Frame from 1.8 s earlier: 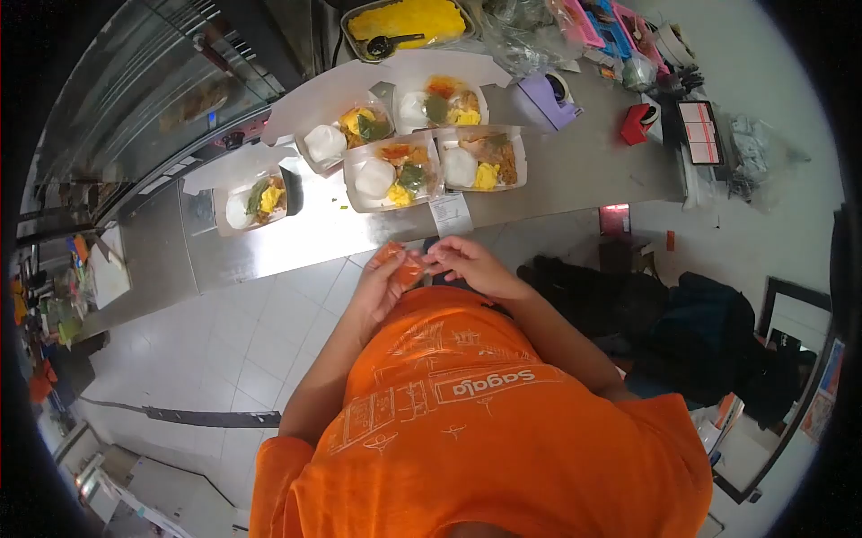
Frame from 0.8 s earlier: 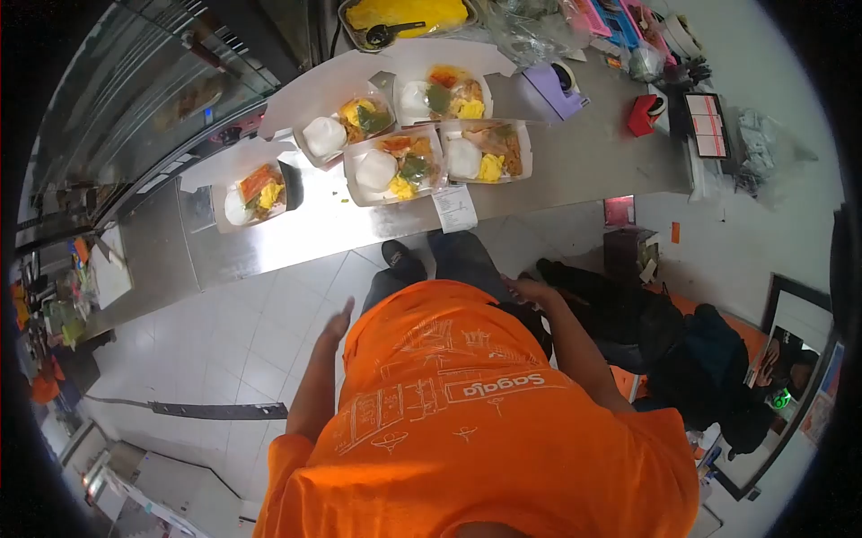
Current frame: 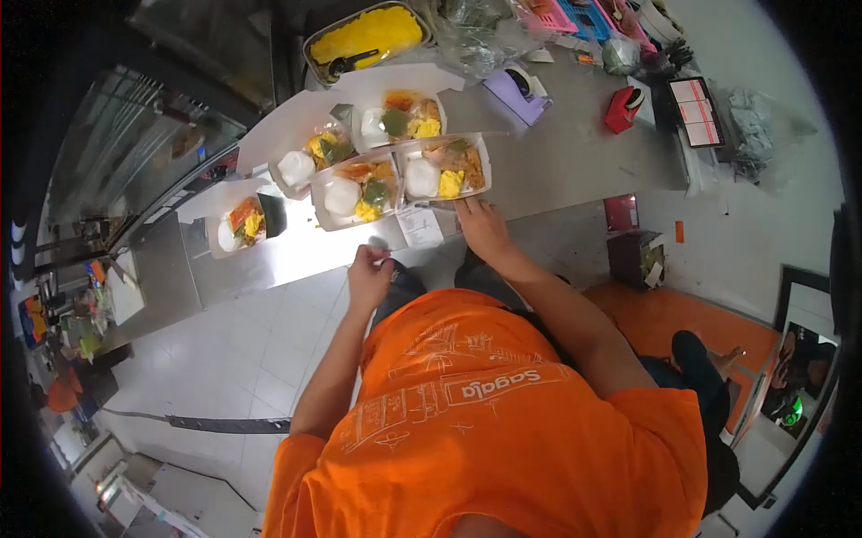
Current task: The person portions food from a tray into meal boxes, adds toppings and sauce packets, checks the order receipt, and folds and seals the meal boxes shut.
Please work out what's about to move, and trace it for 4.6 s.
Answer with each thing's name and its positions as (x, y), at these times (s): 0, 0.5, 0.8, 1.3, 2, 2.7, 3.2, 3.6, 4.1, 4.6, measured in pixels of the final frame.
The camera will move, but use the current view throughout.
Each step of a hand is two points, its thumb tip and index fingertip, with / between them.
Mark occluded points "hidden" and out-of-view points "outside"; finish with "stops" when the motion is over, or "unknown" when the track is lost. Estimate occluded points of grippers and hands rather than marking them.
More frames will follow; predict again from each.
white order receipt: (419, 226) (471, 243) (563, 181) (545, 160) (542, 159) (541, 161) (579, 140) stops
pen: (442, 206) (526, 208) (603, 195) (579, 181) (558, 198) (553, 173) (571, 125) (578, 126) stops
red cardboard meal box: (444, 169) (444, 169) (444, 169) (444, 169) (444, 169) (444, 169) (476, 166) (491, 184) (485, 185) (493, 179)
left hand: (391, 256)/(379, 251) (474, 246)/(460, 226) (557, 185)/(564, 164) (544, 181)/(545, 151) (541, 184)/(539, 145) (545, 184)/(536, 139) (536, 142)/(521, 138) (551, 212)/(556, 205) (477, 212)/(479, 195) (469, 174)/(458, 148)
right hand: (466, 211)/(462, 199) (545, 221)/(548, 215) (589, 191)/(594, 194) (566, 163)/(563, 161) (546, 183)/(547, 179) (564, 157)/(565, 145) (598, 140)/(600, 132) (565, 188)/(569, 161) (525, 217)/(527, 185) (543, 185)/(542, 169)

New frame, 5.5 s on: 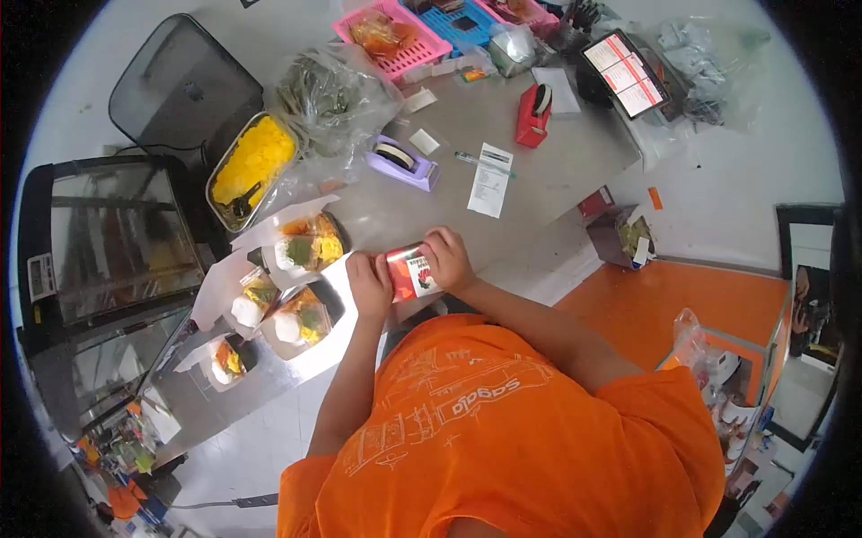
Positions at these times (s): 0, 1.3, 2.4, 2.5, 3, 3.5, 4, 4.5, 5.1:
red cardboard meal box: (409, 272) (420, 276) (424, 210) (422, 198) (425, 191) stops
red cardboard meal box: (304, 245) (304, 245) (325, 258) (330, 260) (357, 272) (383, 283) (388, 281) (390, 281) (397, 285)
purple tape dispenser: (401, 163) (401, 163) (401, 163) (401, 163) (401, 163) (401, 163) (401, 163) (401, 163) (428, 152)
left hand: (383, 251)/(375, 255) (389, 251)/(388, 254) (353, 263)/(352, 251) (369, 286)/(365, 269) (359, 336)/(352, 320) (355, 330)/(341, 322) (349, 303)/(351, 299) (364, 278)/(352, 267) (359, 272)/(362, 269)
right hand: (423, 245)/(427, 236) (448, 227)/(446, 224) (421, 230)/(425, 202) (425, 220)/(422, 194) (399, 306)/(396, 267) (425, 291)/(430, 270) (420, 265)/(430, 252) (400, 266)/(400, 249) (451, 153)/(461, 146)

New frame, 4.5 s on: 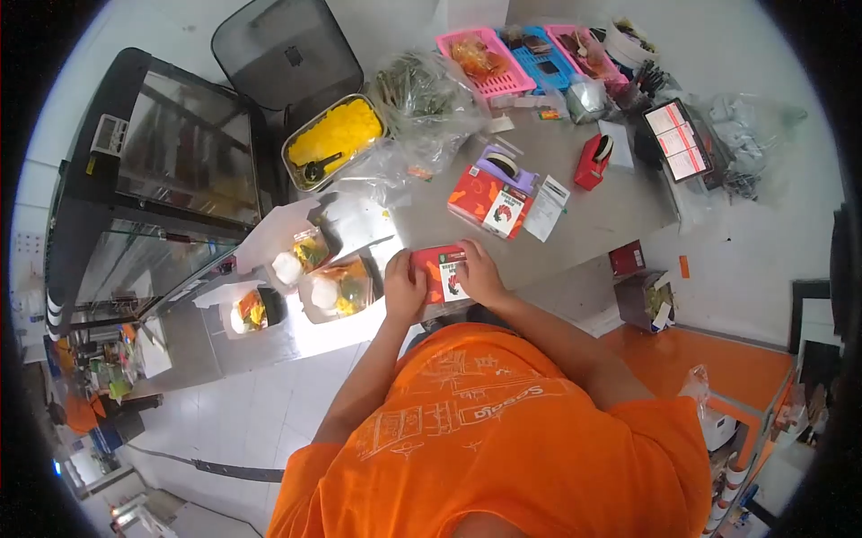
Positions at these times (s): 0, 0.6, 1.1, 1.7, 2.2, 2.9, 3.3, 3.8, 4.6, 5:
red cardboard meal box: (439, 274) (445, 280) (445, 279) (453, 288) (454, 290) (448, 240) stops
red cardboard meal box: (338, 291) (338, 291) (338, 291) (338, 291) (338, 291) (367, 307) (375, 314) (375, 303) stops
left hand: (420, 261)/(411, 249) (416, 255)/(418, 255) (418, 254)/(418, 256) (427, 258)/(426, 257) (435, 280)/(419, 263) (376, 361)/(370, 352) (357, 360)/(350, 349) (335, 329)/(330, 318) (340, 315)/(327, 293) (340, 295)/(336, 288)
right hand: (456, 260)/(459, 244) (522, 173)/(531, 170) (542, 179)/(536, 182) (451, 263)/(454, 259) (451, 271)/(462, 259) (405, 297)/(389, 266) (407, 324)/(390, 312) (396, 289)/(393, 268) (393, 284)/(405, 279) (373, 280)/(371, 268)

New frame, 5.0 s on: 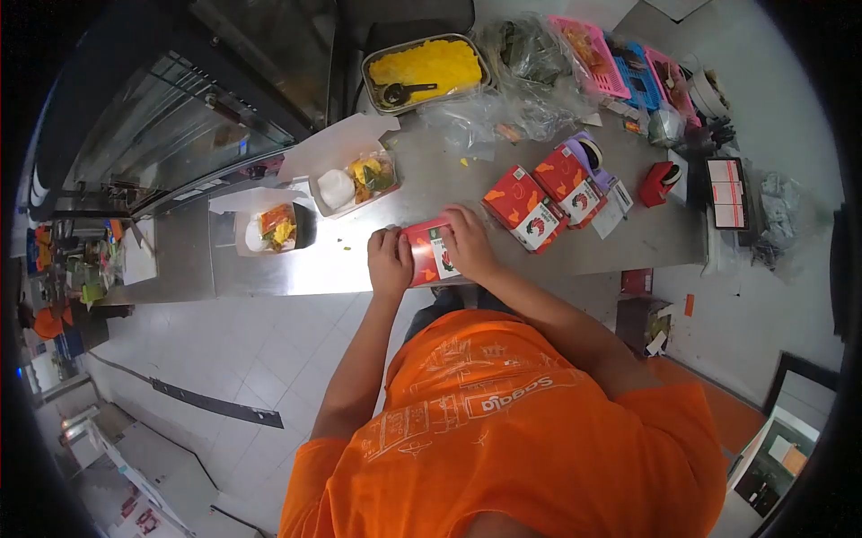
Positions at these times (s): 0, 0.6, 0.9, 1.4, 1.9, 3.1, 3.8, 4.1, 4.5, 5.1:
red cardboard meal box: (431, 252) (436, 256) (436, 256) (438, 255) (483, 248) (567, 188) (576, 182) stops
red cardboard meal box: (353, 182) (353, 182) (353, 182) (353, 182) (353, 182) (344, 186) (355, 188) (413, 233) (426, 244) (419, 239)
left hand: (403, 232)/(400, 224) (405, 232)/(402, 232) (402, 229)/(404, 227) (409, 230)/(413, 239) (469, 209)/(473, 223) (430, 118)/(395, 109) (404, 178)/(397, 168) (385, 292)/(385, 281) (393, 294)/(389, 281) (388, 247)/(388, 253)
right hand: (447, 226)/(450, 212) (449, 220)/(452, 217) (453, 217)/(454, 218) (597, 163)/(602, 162) (616, 186)/(610, 184) (591, 187)/(594, 170) (469, 203)/(472, 186) (452, 243)/(451, 201) (474, 266)/(471, 239) (462, 227)/(472, 234)

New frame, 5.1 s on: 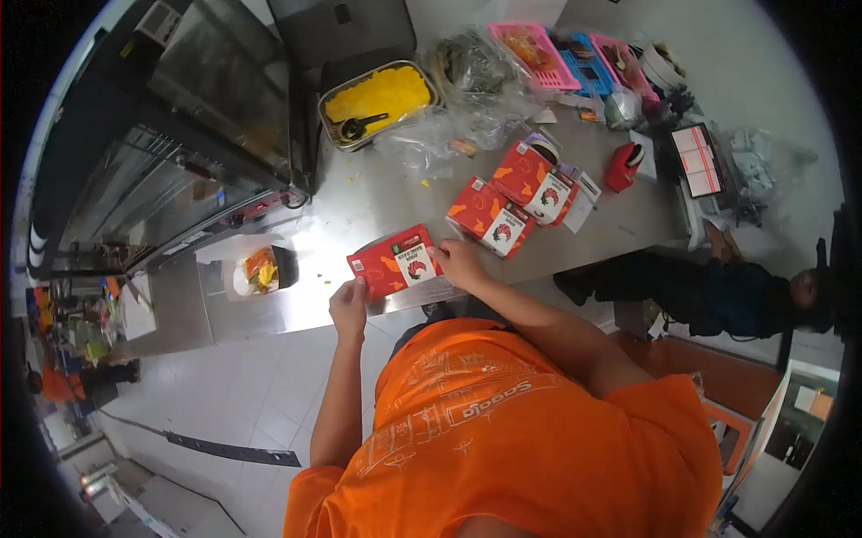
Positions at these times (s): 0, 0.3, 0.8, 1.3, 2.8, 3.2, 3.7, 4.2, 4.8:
orange sauce packet: (259, 260) (259, 260) (259, 260) (259, 260) (259, 260) (259, 260) (308, 258) (370, 256) (383, 285)
red cardboard meal box: (396, 264) (397, 266) (402, 265) (403, 273) (504, 254) (492, 233) (480, 208) (493, 217) (493, 217)
red cardboard meal box: (256, 270) (256, 270) (256, 270) (256, 270) (256, 270) (256, 270) (250, 273) (356, 251) (393, 271)
left hand: (362, 275)/(364, 281) (367, 262)/(355, 251) (372, 246)/(369, 244) (374, 254)/(376, 264) (507, 198)/(503, 205) (448, 185)/(425, 171) (268, 232)/(256, 222) (368, 290)/(369, 284) (357, 308)/(357, 294)
right hand: (429, 246)/(440, 251) (420, 239)/(426, 225) (422, 227)/(421, 222) (559, 159)/(563, 162) (526, 227)/(526, 206) (506, 220)/(507, 197) (481, 244)/(476, 207) (413, 254)/(416, 219) (437, 305)/(437, 278)

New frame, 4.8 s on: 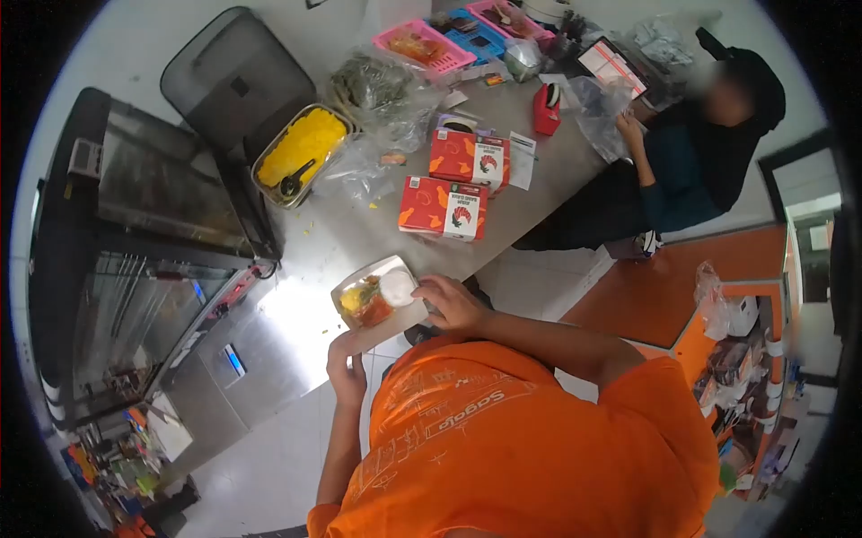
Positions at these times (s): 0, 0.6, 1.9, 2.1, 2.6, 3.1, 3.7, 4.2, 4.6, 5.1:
red cardboard meal box: (377, 296) (373, 298) (385, 295) (383, 297) (387, 298) (395, 304) (475, 237) (484, 202) (471, 171) (478, 171)
left hand: (356, 341)/(350, 328) (346, 314)/(349, 310) (349, 281)/(356, 282) (349, 281)/(355, 284) (351, 286)/(356, 293) (359, 297)/(370, 300) (441, 193)/(439, 199) (444, 174)/(442, 178) (458, 155)/(445, 143) (684, 292)/(651, 314)
right hand: (426, 309)/(415, 284) (405, 282)/(415, 275) (516, 190)/(518, 177) (518, 186)/(520, 176) (481, 132)/(484, 129) (492, 137)/(496, 140) (474, 209)/(473, 187) (510, 185)/(500, 169) (500, 167)/(508, 148) (442, 231)/(438, 207)

